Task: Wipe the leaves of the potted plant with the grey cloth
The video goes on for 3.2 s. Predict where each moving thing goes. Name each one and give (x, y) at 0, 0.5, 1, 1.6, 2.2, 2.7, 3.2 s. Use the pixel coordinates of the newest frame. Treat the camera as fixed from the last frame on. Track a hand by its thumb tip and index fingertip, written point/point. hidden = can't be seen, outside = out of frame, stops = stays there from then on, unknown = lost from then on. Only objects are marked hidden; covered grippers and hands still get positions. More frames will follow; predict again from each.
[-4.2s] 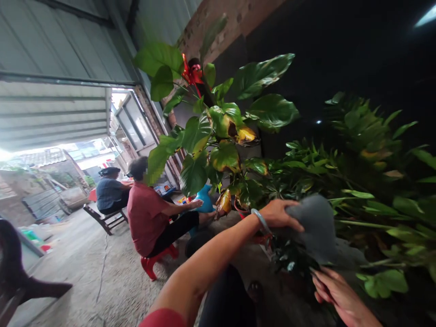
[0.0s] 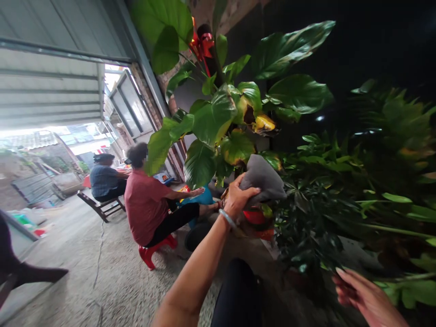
grey cloth: (263, 180) (265, 191) (279, 222) (277, 212) (272, 196) (296, 249) (353, 279)
left hand: (262, 194)/(256, 180) (264, 202)/(258, 184) (274, 231)/(271, 209) (269, 217)/(268, 201) (268, 206)/(266, 196) (281, 252)/(285, 230) (334, 271)/(336, 244)
right hand: (334, 273)/(338, 272) (337, 273)/(339, 272) (341, 273)/(341, 273) (338, 272)/(341, 272) (339, 273)/(342, 272) (345, 276)/(348, 275) (341, 280)/(344, 289)

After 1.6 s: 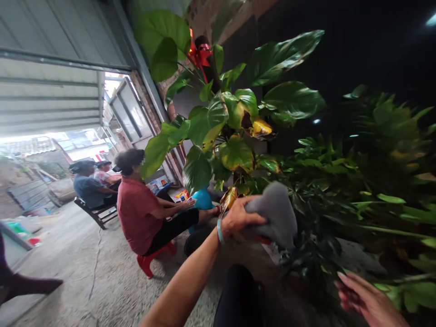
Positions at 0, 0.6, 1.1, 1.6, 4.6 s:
grey cloth: (275, 215) (270, 200) (294, 253) (351, 282) (278, 210)
left hand: (267, 221)/(266, 205) (266, 210)/(264, 200) (280, 256)/(284, 234) (332, 274)/(334, 246) (279, 226)/(273, 212)
right hand: (338, 275)/(341, 275) (339, 277)/(342, 276) (345, 280)/(348, 279) (341, 284)/(345, 294) (331, 274)/(332, 274)

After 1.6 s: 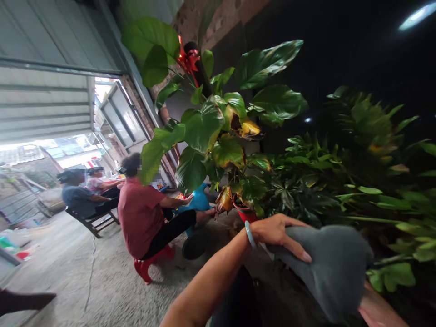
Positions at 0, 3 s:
grey cloth: (332, 266) (270, 206)
left hand: (315, 261)/(319, 236) (271, 221)/(266, 209)
right hand: (329, 272)/(333, 281) (318, 262)/(321, 263)

